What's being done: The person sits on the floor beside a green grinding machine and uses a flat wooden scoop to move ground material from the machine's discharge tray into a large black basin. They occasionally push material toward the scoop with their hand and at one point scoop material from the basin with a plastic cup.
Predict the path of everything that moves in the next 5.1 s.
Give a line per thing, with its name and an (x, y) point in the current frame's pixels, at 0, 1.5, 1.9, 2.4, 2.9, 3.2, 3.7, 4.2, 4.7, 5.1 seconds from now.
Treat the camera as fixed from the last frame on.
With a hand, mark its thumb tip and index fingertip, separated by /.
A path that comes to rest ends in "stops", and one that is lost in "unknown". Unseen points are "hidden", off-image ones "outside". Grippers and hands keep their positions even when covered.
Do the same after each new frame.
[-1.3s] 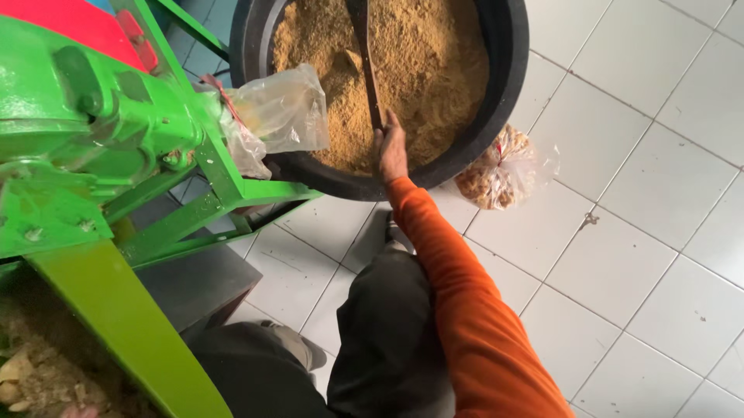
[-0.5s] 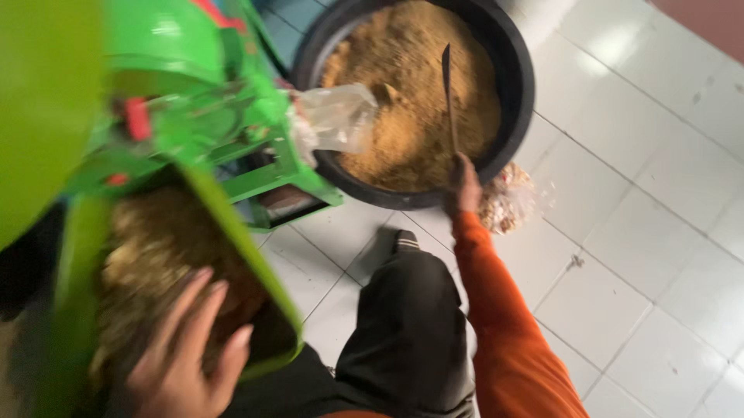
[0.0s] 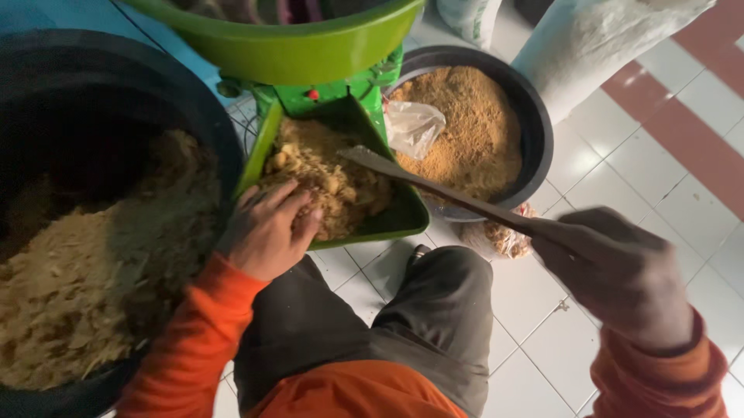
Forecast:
long flat wooden spatula: (448, 195) (353, 184) (355, 176) (352, 185) (350, 175) (390, 193) (364, 168) (352, 175) (345, 172) (379, 186)
left hand: (312, 215)/(302, 196) (304, 115)/(310, 122) (302, 114)/(304, 123) (304, 127)/(309, 128) (303, 114)/(315, 111) (301, 112)/(308, 111) (286, 170)/(289, 172) (311, 209)/(309, 198) (320, 207)/(312, 198) (329, 200)/(315, 183)
right hand: (536, 247)/(535, 229) (383, 208)/(381, 204) (368, 214)/(366, 204) (375, 211)/(368, 201) (364, 208)/(359, 199) (416, 232)/(415, 226) (382, 198)/(375, 185) (377, 219)/(371, 208) (361, 211)/(354, 199) (410, 210)/(406, 204)

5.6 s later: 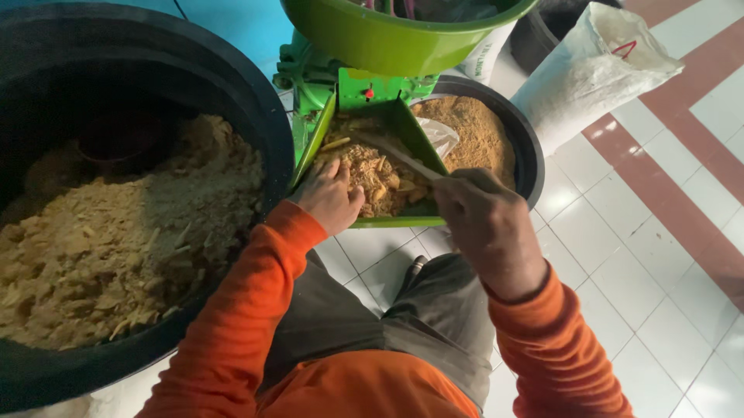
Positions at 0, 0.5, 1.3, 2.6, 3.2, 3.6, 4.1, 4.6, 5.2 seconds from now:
long flat wooden spatula: (407, 160) (394, 151) (397, 145) (455, 185) (412, 160) (397, 144) (411, 162) (387, 151) (389, 158)
left hand: (359, 189)/(343, 162) (359, 191)/(343, 164) (350, 194)/(340, 176) (354, 161)/(356, 144) (333, 176)/(335, 171) (333, 183)/(331, 183) (344, 185)/(334, 184) (348, 186)/(339, 185) (342, 188)/(335, 185)
right hand: (436, 195)/(432, 187) (402, 185)/(402, 171) (408, 174)/(404, 159) (496, 215)/(496, 205) (423, 198)/(423, 189) (404, 175)/(403, 161) (464, 189)/(461, 178) (410, 198)/(407, 185) (394, 212)/(388, 192)

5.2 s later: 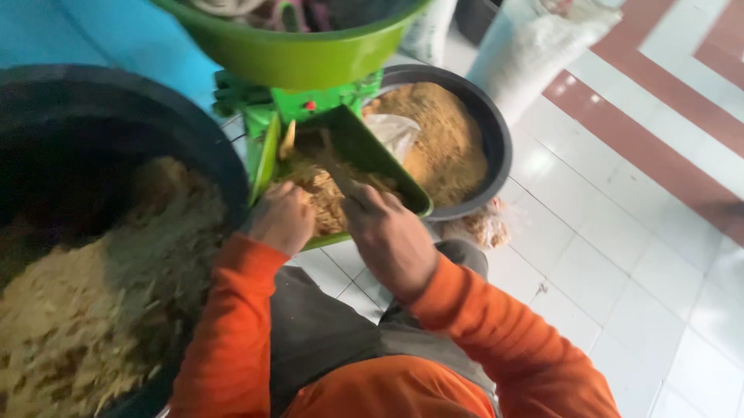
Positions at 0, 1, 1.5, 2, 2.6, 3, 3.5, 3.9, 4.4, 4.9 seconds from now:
long flat wooden spatula: (338, 172) (329, 176) (339, 163) (363, 162) (351, 152) (394, 168) (349, 187) (350, 159) (411, 184) (355, 153)
left hand: (308, 206)/(300, 204) (311, 203)/(303, 203) (313, 204)/(305, 202) (313, 202)/(306, 203) (312, 201)/(305, 201) (320, 198)/(310, 197) (320, 197)/(311, 199) (319, 203)/(313, 200) (331, 184)/(321, 186) (315, 193)/(302, 202)
right hand: (357, 225)/(345, 206) (351, 215)/(344, 198) (352, 202)/(340, 181) (391, 197)/(378, 178) (371, 181)/(359, 170) (452, 187)/(473, 171) (387, 212)/(395, 203) (358, 183)/(357, 172) (461, 201)/(463, 186) (371, 184)/(369, 172)

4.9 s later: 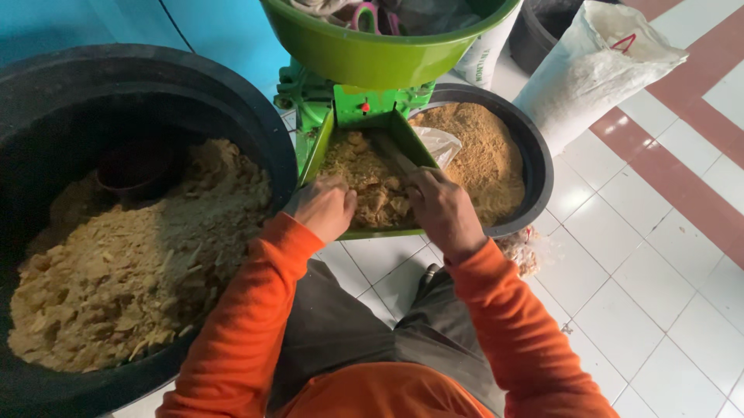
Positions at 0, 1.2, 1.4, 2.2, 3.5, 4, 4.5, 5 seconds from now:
long flat wooden spatula: (400, 158) (399, 166) (436, 181) (408, 160) (381, 184) (386, 163) (413, 170) (419, 163)
left hand: (354, 192)/(340, 199) (359, 197)/(349, 205) (361, 198)/(351, 203) (359, 196)/(349, 198) (313, 192)/(308, 198) (312, 183)/(308, 188) (324, 172)/(327, 171) (334, 204)/(325, 203)
right hand: (411, 190)/(411, 178) (415, 198)/(411, 185) (485, 219)/(482, 204) (428, 187)/(425, 174) (392, 216)/(390, 203) (390, 194)/(389, 182) (433, 203)/(432, 194) (446, 193)/(444, 181)

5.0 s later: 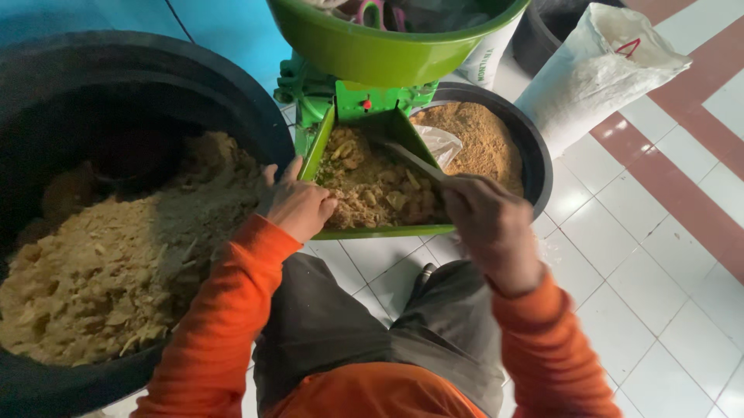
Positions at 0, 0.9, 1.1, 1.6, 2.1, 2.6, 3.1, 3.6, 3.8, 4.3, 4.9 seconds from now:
long flat wooden spatula: (421, 165) (391, 179) (394, 164) (506, 200) (441, 181) (438, 182) (438, 166) (435, 163) (444, 172) (438, 175) (419, 168)
left hand: (332, 203)/(324, 201) (334, 212)/(335, 201) (334, 212)/(336, 199) (394, 209)/(403, 212) (336, 181)/(334, 183) (345, 136)/(344, 141) (352, 119)/(353, 114) (351, 131)/(362, 121) (329, 133)/(354, 115) (373, 171)/(405, 118) (423, 221)/(472, 158)
right hand: (448, 196)/(445, 184) (403, 215)/(403, 200) (400, 192)/(399, 178) (619, 245)/(620, 228) (476, 218)/(480, 203) (461, 206)/(480, 203) (459, 192)/(477, 190) (454, 185)/(469, 181) (462, 193)/(476, 189) (456, 211)/(464, 197) (445, 212)/(446, 202)

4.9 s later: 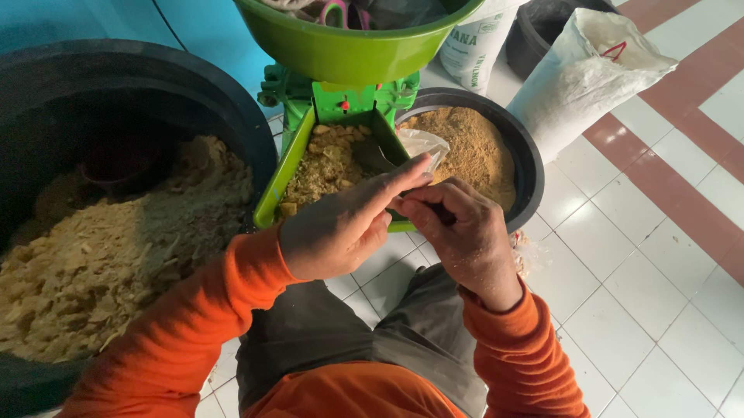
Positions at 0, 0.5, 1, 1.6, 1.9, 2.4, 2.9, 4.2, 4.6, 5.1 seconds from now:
long flat wooden spatula: (384, 167) (387, 156) (388, 173) (387, 165) (400, 171) (395, 170) (392, 169) (384, 169) (377, 169) (389, 165)
left hand: (385, 219)/(424, 155) (343, 162)/(350, 132) (316, 199)/(319, 196) (295, 204)/(298, 204) (298, 195)/(299, 199) (323, 143)/(323, 141) (313, 150)/(318, 143) (309, 154)/(311, 151) (310, 159)/(308, 154) (311, 159)/(320, 156)
right hand: (409, 211)/(411, 201) (413, 164)/(417, 159) (414, 209)/(428, 203) (409, 197)/(421, 194) (433, 204)/(444, 204) (415, 198)/(425, 196) (415, 207)/(425, 206) (398, 199)/(407, 195) (389, 198)/(398, 194) (402, 194)/(412, 189)

